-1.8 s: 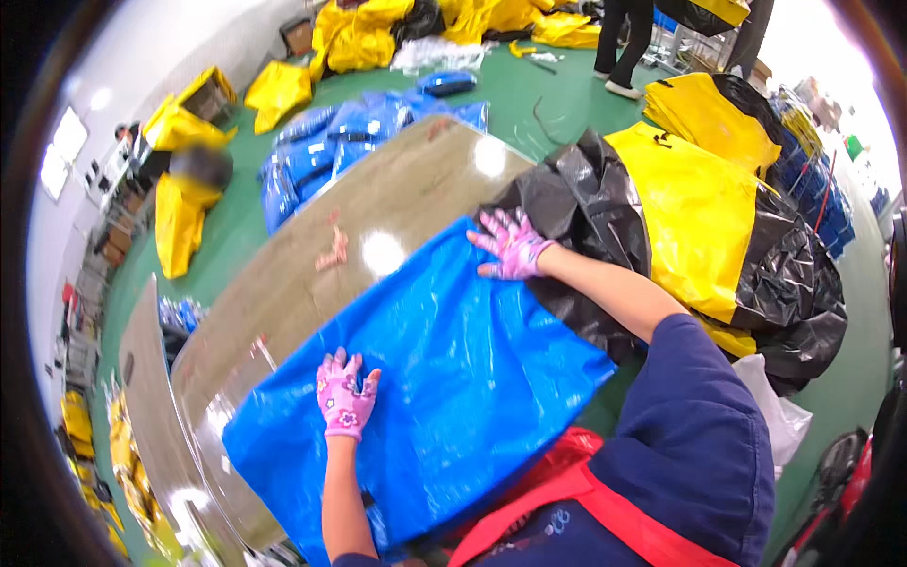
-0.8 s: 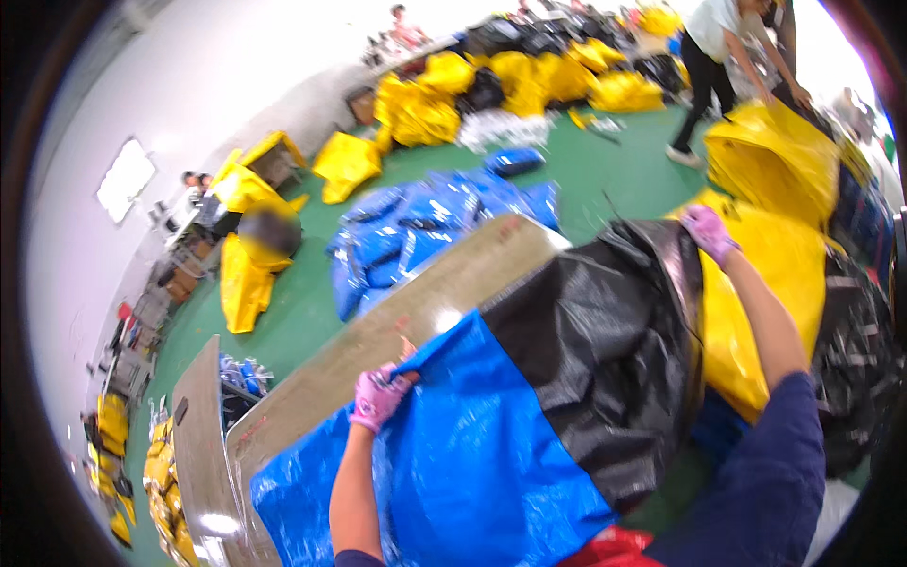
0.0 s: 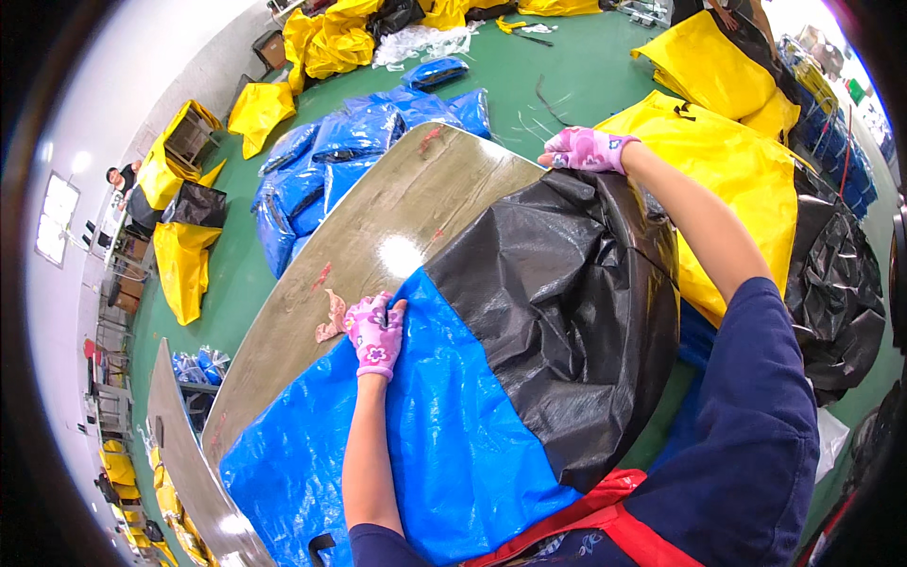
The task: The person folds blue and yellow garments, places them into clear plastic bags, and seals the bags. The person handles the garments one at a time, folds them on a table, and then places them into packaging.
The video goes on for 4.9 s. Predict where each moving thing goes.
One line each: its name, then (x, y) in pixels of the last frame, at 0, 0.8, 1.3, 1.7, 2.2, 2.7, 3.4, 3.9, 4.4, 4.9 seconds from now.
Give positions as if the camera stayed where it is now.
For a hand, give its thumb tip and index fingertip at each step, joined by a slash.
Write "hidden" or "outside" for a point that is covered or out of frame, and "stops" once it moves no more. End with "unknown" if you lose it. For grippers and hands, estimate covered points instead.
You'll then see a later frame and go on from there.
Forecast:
blue and black garment: (461, 390) (462, 399) (404, 474) (377, 431) (377, 432) (419, 409) (452, 403) (473, 408) (446, 447) (443, 433)
left hand: (400, 304)/(388, 298) (458, 389)/(437, 347) (475, 542)/(472, 523) (457, 447)/(442, 442) (336, 549)/(330, 549) outside/(288, 559) (395, 472)/(377, 442) (540, 406)/(545, 369) outside (322, 541)/(296, 542)
right hand: (541, 164)/(557, 164) (583, 299)/(551, 239) (560, 424)/(503, 425) (565, 392)/(521, 401) (583, 369)/(539, 366) (574, 419)/(548, 366) (602, 401)/(586, 391) (487, 299)/(500, 286) (488, 283)/(503, 268) (494, 305)/(515, 295)

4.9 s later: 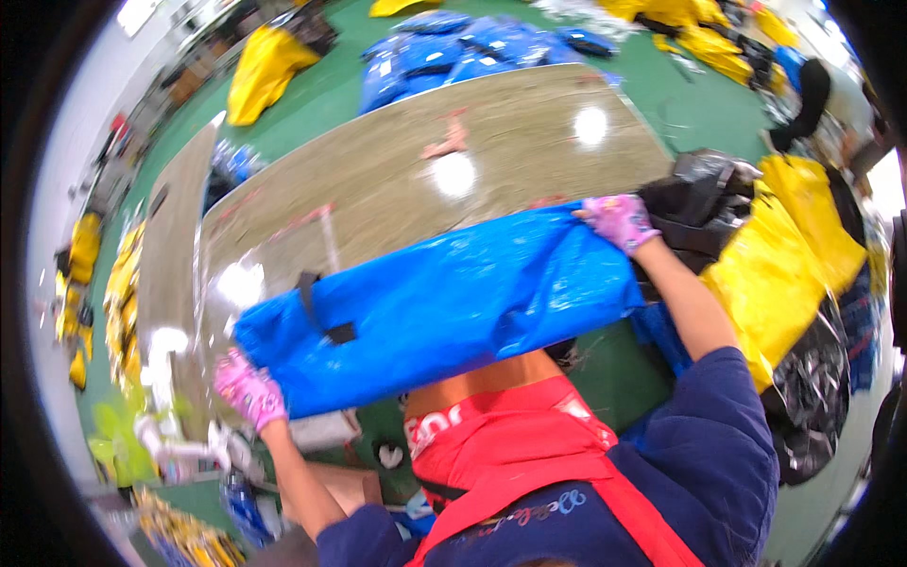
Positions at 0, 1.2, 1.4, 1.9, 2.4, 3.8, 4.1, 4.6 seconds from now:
blue and black garment: (489, 291) (551, 251) (582, 240) (550, 261) (461, 289) (406, 334) (410, 343) (487, 278)
left hand: (284, 358)/(254, 348) (635, 278)/(642, 223) (638, 274)/(638, 219) (636, 268)/(638, 219) (590, 293)/(588, 249) (335, 355)/(297, 337) (269, 442)/(276, 427) (557, 243)/(521, 214)
right hand: (581, 213)/(598, 217) (671, 208)/(669, 200) (684, 220)/(680, 190) (731, 218)/(736, 213) (584, 260)/(587, 204) (417, 328)/(406, 292) (398, 331)/(383, 302) (430, 366)/(412, 340)

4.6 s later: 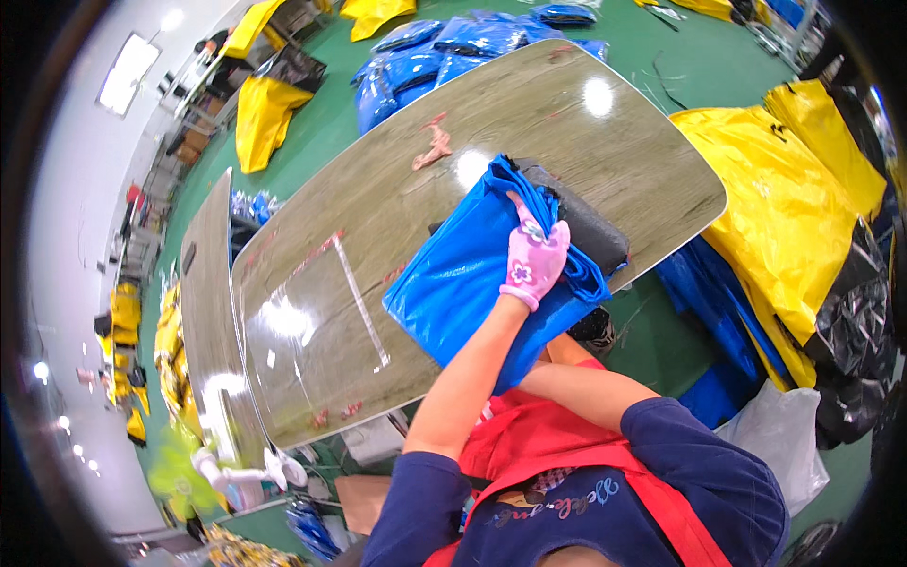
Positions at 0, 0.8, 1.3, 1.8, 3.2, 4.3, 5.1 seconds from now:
blue and black garment: (496, 269) (526, 264) (510, 286) (515, 248) (570, 286) (571, 325) (584, 300)
clear plastic bag: (315, 326) (315, 326) (315, 326) (315, 326) (315, 326) (373, 321) (362, 327)
left hand: (557, 223)/(517, 201) (573, 230)/(563, 174) (481, 254)/(464, 219) (403, 354)/(380, 312) (406, 316)/(398, 295) (424, 325)/(422, 299) (443, 326)/(435, 304)
right hand: (456, 363)/(436, 340) (514, 345)/(501, 333) (571, 285)/(562, 232) (602, 317)/(594, 305) (640, 335)/(631, 314) (645, 318)/(628, 298) (652, 268)/(637, 263)

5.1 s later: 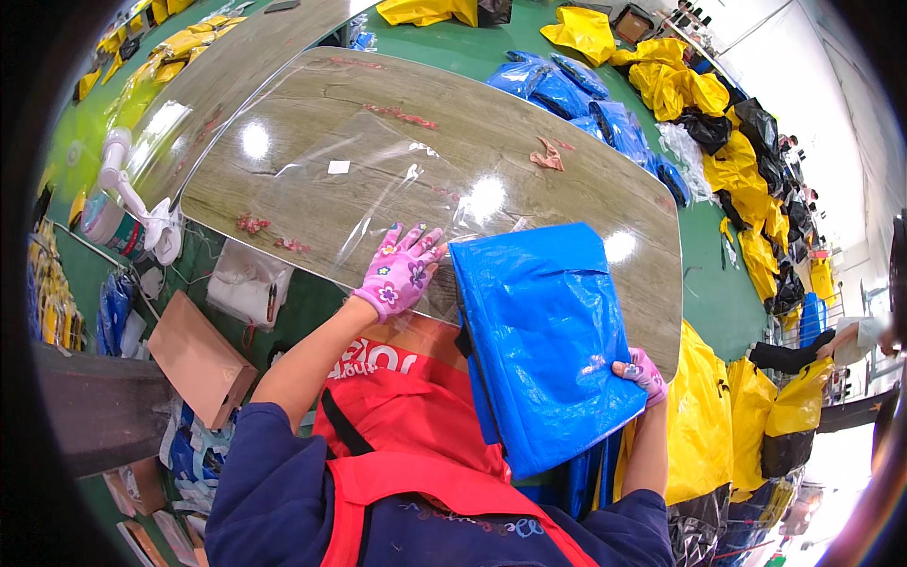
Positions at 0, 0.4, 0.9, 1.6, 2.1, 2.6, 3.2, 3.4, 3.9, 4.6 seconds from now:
blue and black garment: (546, 347) (461, 341) (424, 350) (427, 357) (449, 375) (449, 368) (451, 359) (432, 359) (442, 338) (445, 342)
clear plastic bag: (380, 198) (363, 185) (373, 189) (465, 218) (491, 243) (469, 256) (480, 257) (455, 269) (471, 251) (468, 252)
left hand: (431, 265)/(440, 244) (415, 245)/(426, 230) (415, 292)/(418, 245) (369, 256)/(377, 260) (405, 319)/(387, 303) (377, 335)/(374, 339) (384, 309)/(391, 308) (382, 369)/(379, 349) (428, 349)/(430, 293) (435, 355)/(432, 300)
right hand: (615, 366)/(599, 356) (530, 372)/(529, 368) (469, 213)/(469, 219) (524, 313)/(520, 312) (539, 333)/(521, 340) (496, 377)/(515, 352) (528, 352)/(516, 337) (478, 395)/(500, 356) (446, 365)/(487, 315) unknown

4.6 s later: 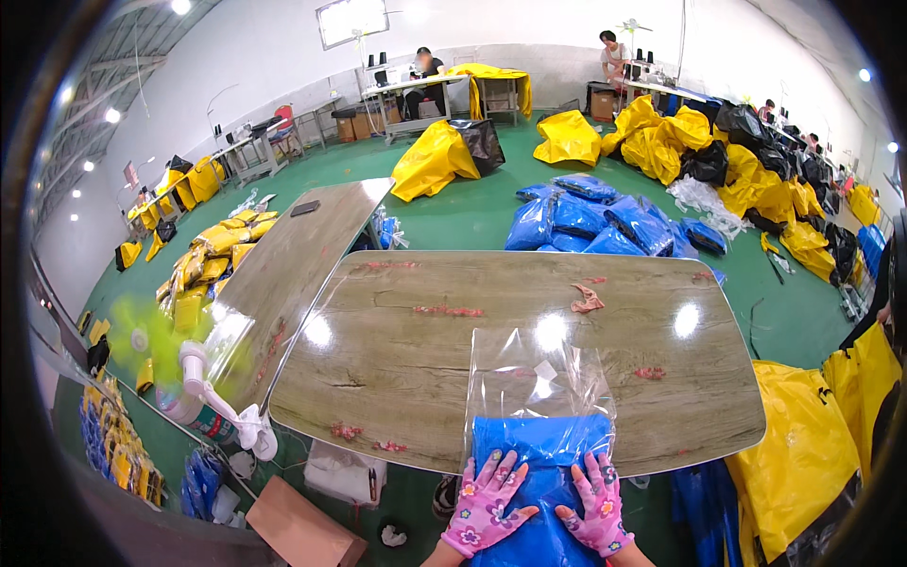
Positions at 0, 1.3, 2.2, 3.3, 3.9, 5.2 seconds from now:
blue and black garment: (541, 496) (539, 498) (526, 495) (525, 495) (535, 482) (584, 370)
clear plastic bag: (541, 422) (541, 430) (530, 462) (527, 476) (535, 476) (582, 362)
left hand: (536, 509)/(522, 466) (534, 509)/(523, 473) (478, 543)/(473, 525) (449, 496)/(434, 475) (484, 542)/(482, 514) (594, 501)/(564, 461)

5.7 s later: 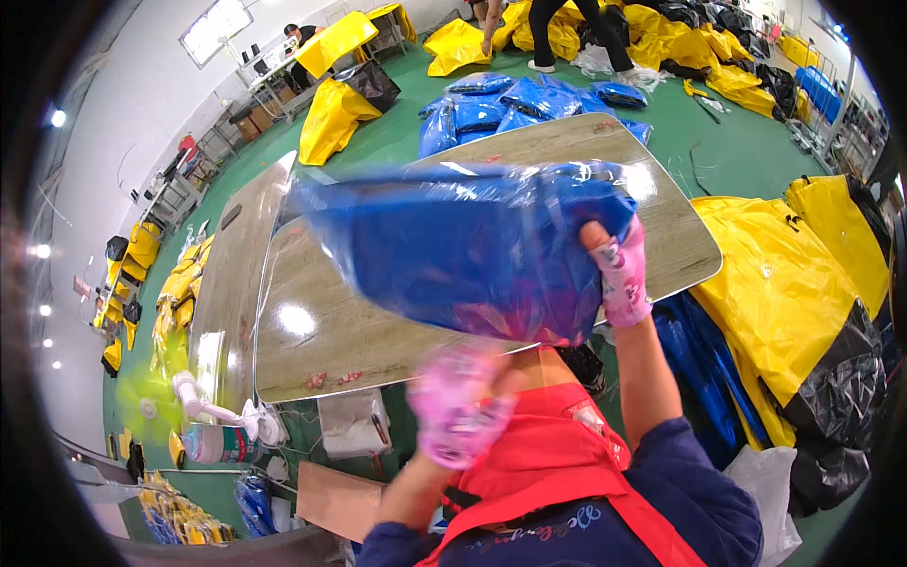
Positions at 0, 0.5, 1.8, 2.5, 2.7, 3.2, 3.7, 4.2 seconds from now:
blue and black garment: (468, 248) (465, 279) (494, 352) (506, 362) (493, 354) (473, 355) (454, 339) (451, 338)
clear plastic bag: (461, 248) (465, 279) (492, 344) (503, 351) (490, 344) (469, 344) (450, 330) (448, 332)
left hand: (516, 375)/(490, 352) (400, 337)/(358, 249) (483, 306)/(470, 274) (427, 277)/(413, 286) (405, 265)/(413, 269) (373, 259)/(380, 246) (313, 295)/(321, 280) (324, 293)/(335, 291)
right hand: (581, 232)/(576, 191) (593, 189)/(562, 196) (484, 291)/(488, 259) (479, 274)/(484, 256) (460, 266)/(460, 246) (385, 255)/(380, 245) (603, 86)/(576, 99) (491, 186)/(482, 201)

